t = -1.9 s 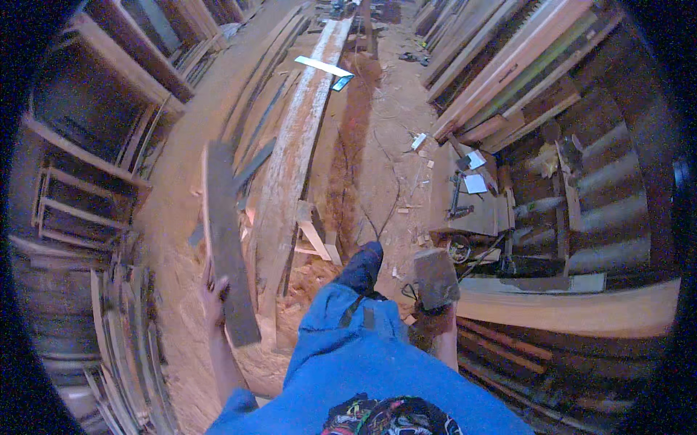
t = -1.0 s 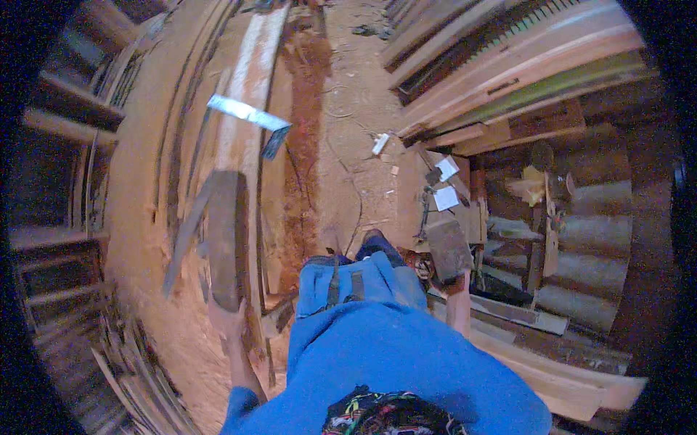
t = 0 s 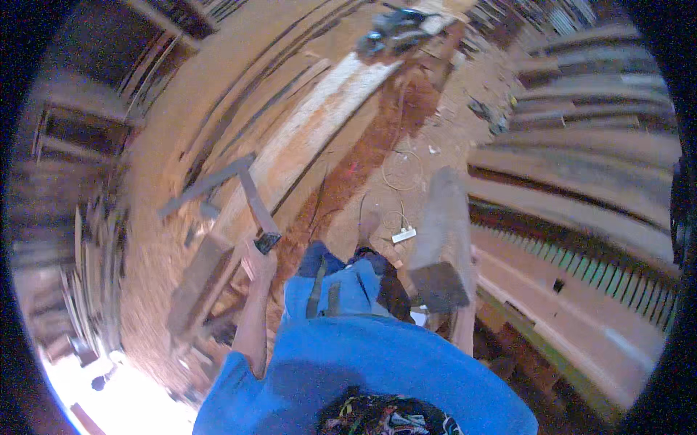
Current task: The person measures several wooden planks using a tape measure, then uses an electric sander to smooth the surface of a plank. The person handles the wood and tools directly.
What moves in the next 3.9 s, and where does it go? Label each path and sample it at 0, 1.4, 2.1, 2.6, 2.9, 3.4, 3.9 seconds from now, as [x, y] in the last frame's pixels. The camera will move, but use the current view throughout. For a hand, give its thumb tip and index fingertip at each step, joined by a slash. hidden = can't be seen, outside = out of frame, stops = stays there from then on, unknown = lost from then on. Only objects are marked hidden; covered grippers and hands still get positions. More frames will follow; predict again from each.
long dark wooden plank: [198, 285] [198, 285] [198, 285] [194, 291] [200, 287] [233, 257] [233, 250]
thick grey wooden plank: [443, 239] [299, 116] [299, 137] stops
metal try square with dark handle: [257, 209] [176, 242] [230, 113] [310, 94] [315, 94] [313, 96] [307, 97]
red and black tape measure: hidden [284, 138] [313, 123] [337, 111] [353, 104] stops
left hand: [268, 247]/[255, 237] [216, 244]/[207, 254] [267, 167]/[243, 157] [199, 257]/[203, 295] [210, 241]/[213, 279] [253, 227]/[253, 248] [259, 228]/[256, 243]
right hand: [470, 244]/[446, 237] [269, 127]/[273, 133] [237, 134]/[247, 139] [341, 116]/[352, 99] [348, 115]/[356, 96] [348, 115]/[350, 93] [350, 113]/[340, 85]

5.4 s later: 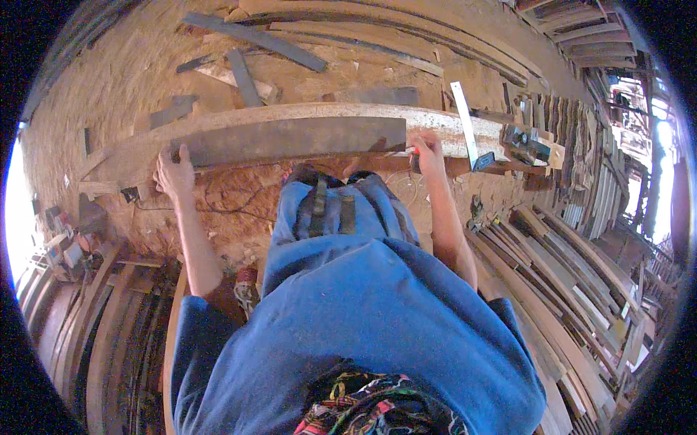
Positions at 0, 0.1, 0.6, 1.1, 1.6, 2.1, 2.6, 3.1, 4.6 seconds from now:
red and black tape measure: [415, 160] [416, 171] [381, 183] [417, 210] [415, 216] [407, 223] [406, 222] [391, 200] [173, 172]
left hand: [184, 145]/[164, 147] [206, 143]/[192, 137] [376, 184]/[370, 176] [308, 154]/[298, 108] [304, 158]/[301, 117] [308, 154]/[306, 113] [306, 152]/[304, 111] [371, 182]/[359, 142] [176, 166]/[172, 168]
right hand: [411, 136]/[415, 134] [410, 158]/[418, 151] [369, 196]/[380, 162] [408, 210]/[409, 203] [406, 211]/[412, 213] [397, 218]/[406, 217] [396, 217]/[404, 215] [400, 184]/[395, 183] [426, 127]/[426, 134]

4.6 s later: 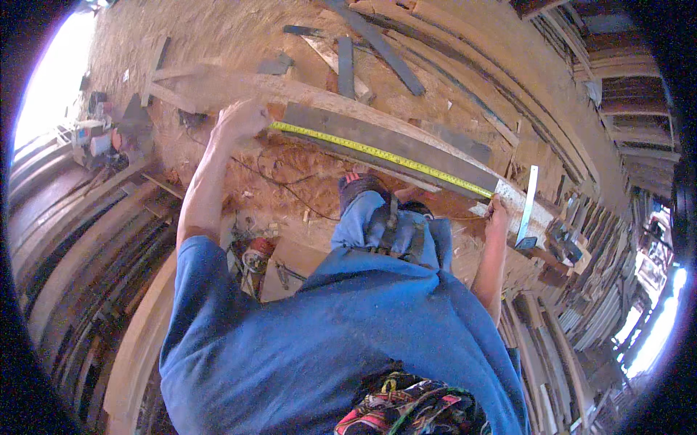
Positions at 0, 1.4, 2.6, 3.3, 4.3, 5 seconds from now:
metal try square with dark handle: [528, 210] [528, 210] [528, 210] [528, 210] [584, 264] [584, 251]
red and black tape measure: [261, 123] [258, 119] [299, 172] [520, 291] [575, 289] [585, 268]
left hand: [269, 119]/[261, 119] [268, 115]/[260, 112] [321, 155]/[309, 145] [516, 273]/[510, 263] [553, 295]/[568, 281] [558, 277]/[564, 262]
right hand: [497, 193]/[494, 200] [494, 193]/[495, 197] [505, 193]/[502, 194] [515, 274]/[508, 259] [565, 285]/[565, 270] [576, 256]/[578, 259]

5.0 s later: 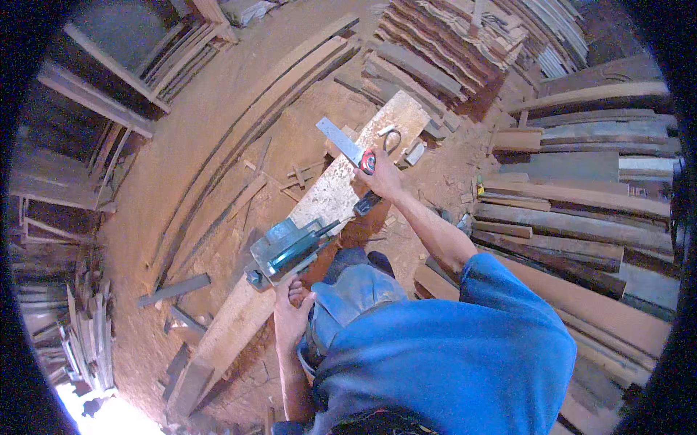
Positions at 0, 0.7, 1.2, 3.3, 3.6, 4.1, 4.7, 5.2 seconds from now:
teal electric planer: [290, 249] [290, 249] [281, 251] [288, 312] [291, 306] [298, 313] [304, 308] [309, 309]
small white wax stick: [386, 129] [386, 129] [382, 113] [290, 203] [284, 297] [302, 320] [307, 331] [290, 303]
left hand: [314, 296]/[295, 276] [325, 279]/[308, 269] [305, 234]/[307, 235] [285, 327]/[286, 320] [292, 321]/[293, 313] [310, 329]/[307, 324] [315, 331]/[313, 324] [318, 331]/[315, 324]
right hand: [355, 170]/[373, 150] [379, 151]/[383, 135] [380, 121]/[384, 115] [305, 201]/[294, 198] [291, 294]/[284, 285] [309, 313]/[295, 316] [313, 319]/[308, 322] [295, 299]/[290, 299]

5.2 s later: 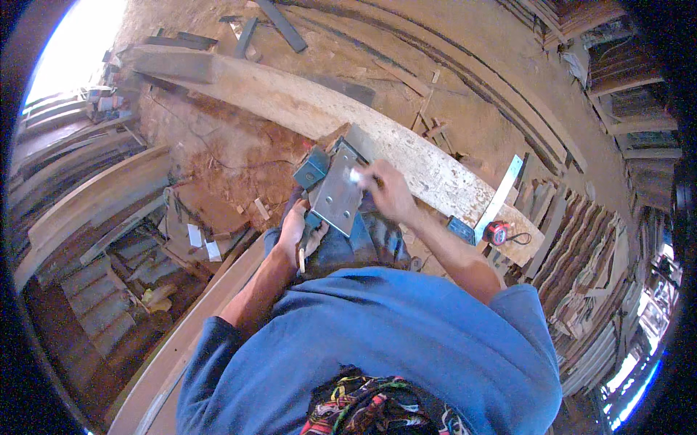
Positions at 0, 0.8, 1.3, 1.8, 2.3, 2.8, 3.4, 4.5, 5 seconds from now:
long dark wooden plank: [174, 63] [174, 63] [174, 63] [174, 63] [174, 63] [174, 63] [174, 63] [159, 68] [139, 68]
teal electric planer: [334, 187] [333, 183] [333, 186] [332, 182] [329, 184] [340, 168] [321, 137] [267, 109] [267, 109]
small white wax stick: [355, 175] [366, 144] [352, 130] [368, 142] [348, 130] [480, 201] hidden hidden hidden
left hand: [308, 202]/[315, 196] [303, 201]/[314, 193] [303, 199]/[318, 193] [304, 200]/[319, 192] [302, 200]/[317, 194] [306, 184]/[312, 184] [335, 129]/[324, 116] [216, 128]/[223, 122] [153, 87]/[167, 82]
right hand: [357, 178]/[353, 170] [368, 150]/[367, 142] [358, 140]/[357, 132] [365, 143]/[363, 136] [352, 136]/[351, 129] [476, 203]/[485, 201] [486, 186]/[490, 191] [218, 83]/[216, 48] [188, 74]/[188, 85]

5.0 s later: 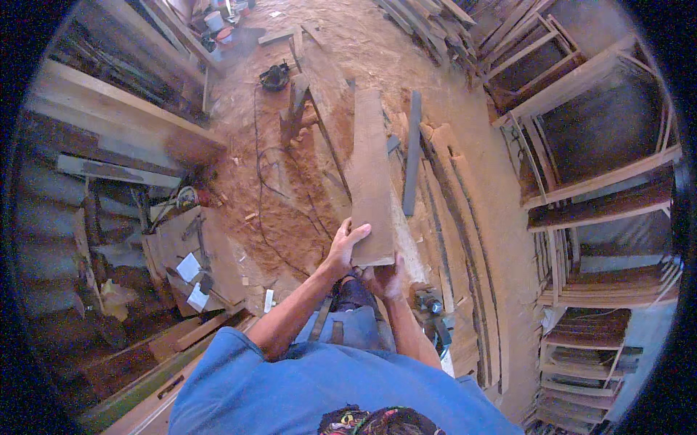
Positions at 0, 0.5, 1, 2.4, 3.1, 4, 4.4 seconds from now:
long dark wooden plank: [371, 176] [357, 122] [350, 120] [334, 110] [313, 100] [340, 72] [340, 67]
teal electric planer: [430, 313] hidden hidden [419, 290] [408, 235] [413, 238] [415, 236]
left hand: [366, 225]/[367, 217] [359, 171]/[359, 166] [380, 178]/[349, 170] [358, 172]/[346, 173] [286, 133]/[312, 135] [335, 51]/[355, 66] [329, 43]/[355, 57]
right hand: [398, 252]/[374, 239] [396, 192]/[370, 188] [367, 205]/[390, 179] [433, 301]/[433, 305] [412, 244]/[422, 248] [411, 246]/[414, 253] [414, 244]/[415, 252]

